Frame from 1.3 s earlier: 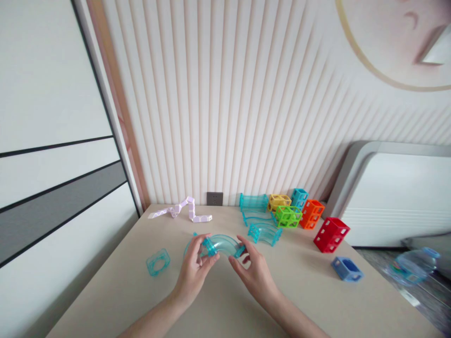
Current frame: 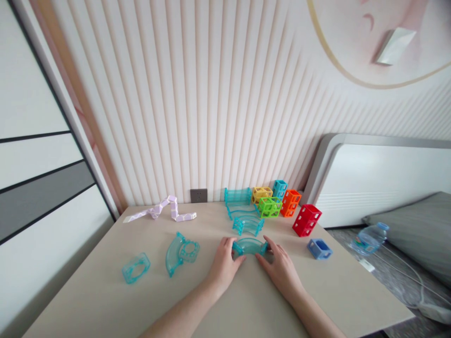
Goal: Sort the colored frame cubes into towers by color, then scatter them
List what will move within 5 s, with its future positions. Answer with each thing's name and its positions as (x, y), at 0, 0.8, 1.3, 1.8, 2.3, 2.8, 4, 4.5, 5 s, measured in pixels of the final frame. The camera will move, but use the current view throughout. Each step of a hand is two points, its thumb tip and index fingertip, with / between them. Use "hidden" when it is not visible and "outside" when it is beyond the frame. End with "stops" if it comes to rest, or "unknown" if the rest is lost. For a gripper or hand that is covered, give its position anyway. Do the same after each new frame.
teal curved track piece: (173, 253) (173, 253) (173, 253) (176, 243) (194, 233) (250, 234) (250, 242) stops
left hand: (241, 256)/(240, 241) (239, 255)/(236, 236) (175, 265)/(180, 251) (159, 264)/(174, 255) (173, 243)/(183, 240) (234, 240)/(241, 231) (238, 250)/(235, 230) (238, 252)/(235, 244) (243, 251)/(238, 245)

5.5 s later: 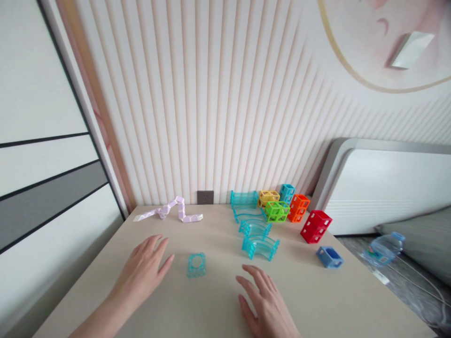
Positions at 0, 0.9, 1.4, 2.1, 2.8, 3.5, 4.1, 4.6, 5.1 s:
teal square plate with hole: (164, 257) (197, 239) (205, 244) (204, 249) (209, 250) (222, 250) (284, 234) (283, 235) (288, 237)
teal square plate with hole: (197, 265) (215, 237) (211, 241) (206, 246) (211, 249) (224, 249) (284, 233) (283, 234) (288, 236)
left hand: (170, 252)/(171, 242) (203, 242)/(200, 229) (202, 245)/(210, 239) (206, 258)/(212, 239) (207, 260)/(213, 244) (209, 263)/(213, 244) (213, 276)/(224, 276) (205, 258)/(215, 255) (163, 215)/(166, 204)
right hand: (245, 297)/(234, 280) (215, 247)/(219, 230) (210, 252)/(215, 235) (209, 257)/(214, 239) (210, 261)/(211, 237) (223, 258)/(224, 228) (286, 243)/(276, 221) (279, 238)/(276, 225) (287, 230)/(281, 217)

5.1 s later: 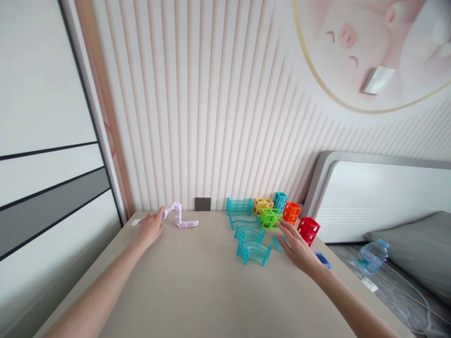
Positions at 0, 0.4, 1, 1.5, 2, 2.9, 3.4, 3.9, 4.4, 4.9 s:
lilac snake twist puzzle: (172, 208) (175, 218) (190, 197) (225, 188) (214, 198) (207, 211) (214, 202) (213, 206) (204, 201) (204, 213)
left hand: (161, 221)/(164, 210) (167, 229)/(169, 224) (184, 204)/(179, 188) (200, 203)/(206, 193) (203, 197)/(198, 190) (207, 214)/(204, 203) (214, 211)/(203, 220) (216, 216)/(210, 227) (195, 195)/(191, 213) (199, 206)/(189, 218)
right hand: (278, 235)/(273, 223) (205, 255)/(197, 240) (198, 206)/(202, 199) (255, 185)/(257, 185) (231, 194)/(242, 194) (205, 215)/(202, 197) (220, 202)/(212, 194) (226, 202)/(214, 199) (205, 209)/(208, 201) (206, 223)/(209, 223)

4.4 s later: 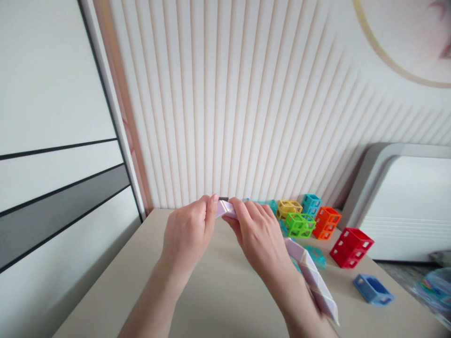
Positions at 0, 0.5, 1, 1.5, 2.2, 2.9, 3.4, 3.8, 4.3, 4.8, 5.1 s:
lilac snake twist puzzle: (228, 209) (230, 225) (229, 233) (231, 216) (224, 213) (218, 199) (229, 207) (227, 200) (230, 201) (238, 213) (232, 204)
left hand: (214, 198)/(210, 219) (219, 211)/(207, 224) (230, 235)/(221, 238) (221, 219)/(218, 214) (206, 218)/(206, 221) (211, 210)/(209, 216) (222, 215)/(221, 218) (224, 210)/(226, 193) (231, 209)/(232, 194) (229, 217)/(236, 209) (220, 208)/(229, 200)
right hand: (226, 215)/(229, 205) (227, 231)/(230, 231) (236, 236)/(233, 242) (246, 217)/(240, 198) (240, 217)/(234, 212) (271, 188)/(248, 186) (243, 200)/(247, 224) (243, 199)/(240, 213) (244, 198)/(240, 213) (244, 198)/(246, 223) (240, 202)/(235, 195)

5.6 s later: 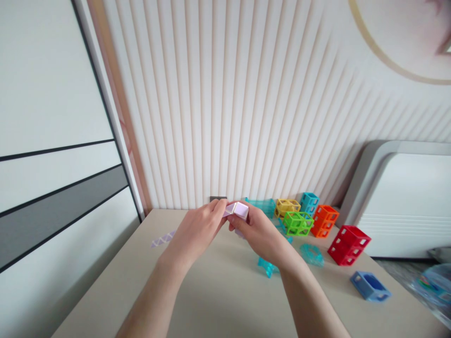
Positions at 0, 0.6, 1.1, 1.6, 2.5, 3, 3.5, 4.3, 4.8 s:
lilac snake twist puzzle: (231, 209) (232, 222) (220, 198) (226, 208) (225, 204) (227, 204) (228, 207) (228, 210) (228, 214)
left hand: (222, 215)/(225, 211) (228, 230)/(228, 226) (222, 204)/(220, 208) (231, 213)/(227, 217) (214, 210)/(225, 199) (228, 212)/(229, 195) (232, 214)/(234, 196) (234, 215)/(231, 208) (238, 220)/(230, 214)
right hand: (228, 215)/(226, 219) (244, 209)/(226, 208) (248, 201)/(238, 188) (244, 193)/(239, 197) (238, 195)/(241, 192) (237, 202)/(241, 190) (250, 199)/(244, 183) (256, 192)/(250, 214) (236, 199)/(232, 203)

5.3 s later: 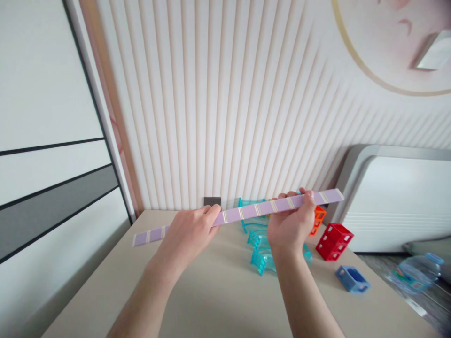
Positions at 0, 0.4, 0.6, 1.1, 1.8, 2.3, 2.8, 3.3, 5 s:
lilac snake twist puzzle: (236, 215) (236, 221) (301, 284) outside (336, 329) (332, 320) (333, 321) (341, 319) (341, 319)
left hand: (211, 220)/(215, 221) (215, 223)/(218, 226) (230, 294)/(238, 284) outside (249, 322)/(251, 316) (248, 320)/(252, 310) (245, 320)/(251, 314) (235, 288)/(236, 276) (215, 284)/(210, 297)
right hand: (309, 188)/(298, 192) (254, 206)/(242, 217) (308, 262)/(288, 268) outside (346, 333)/(343, 310) (344, 326)/(342, 303) (342, 326)/(342, 304) (291, 321)/(283, 305) unknown

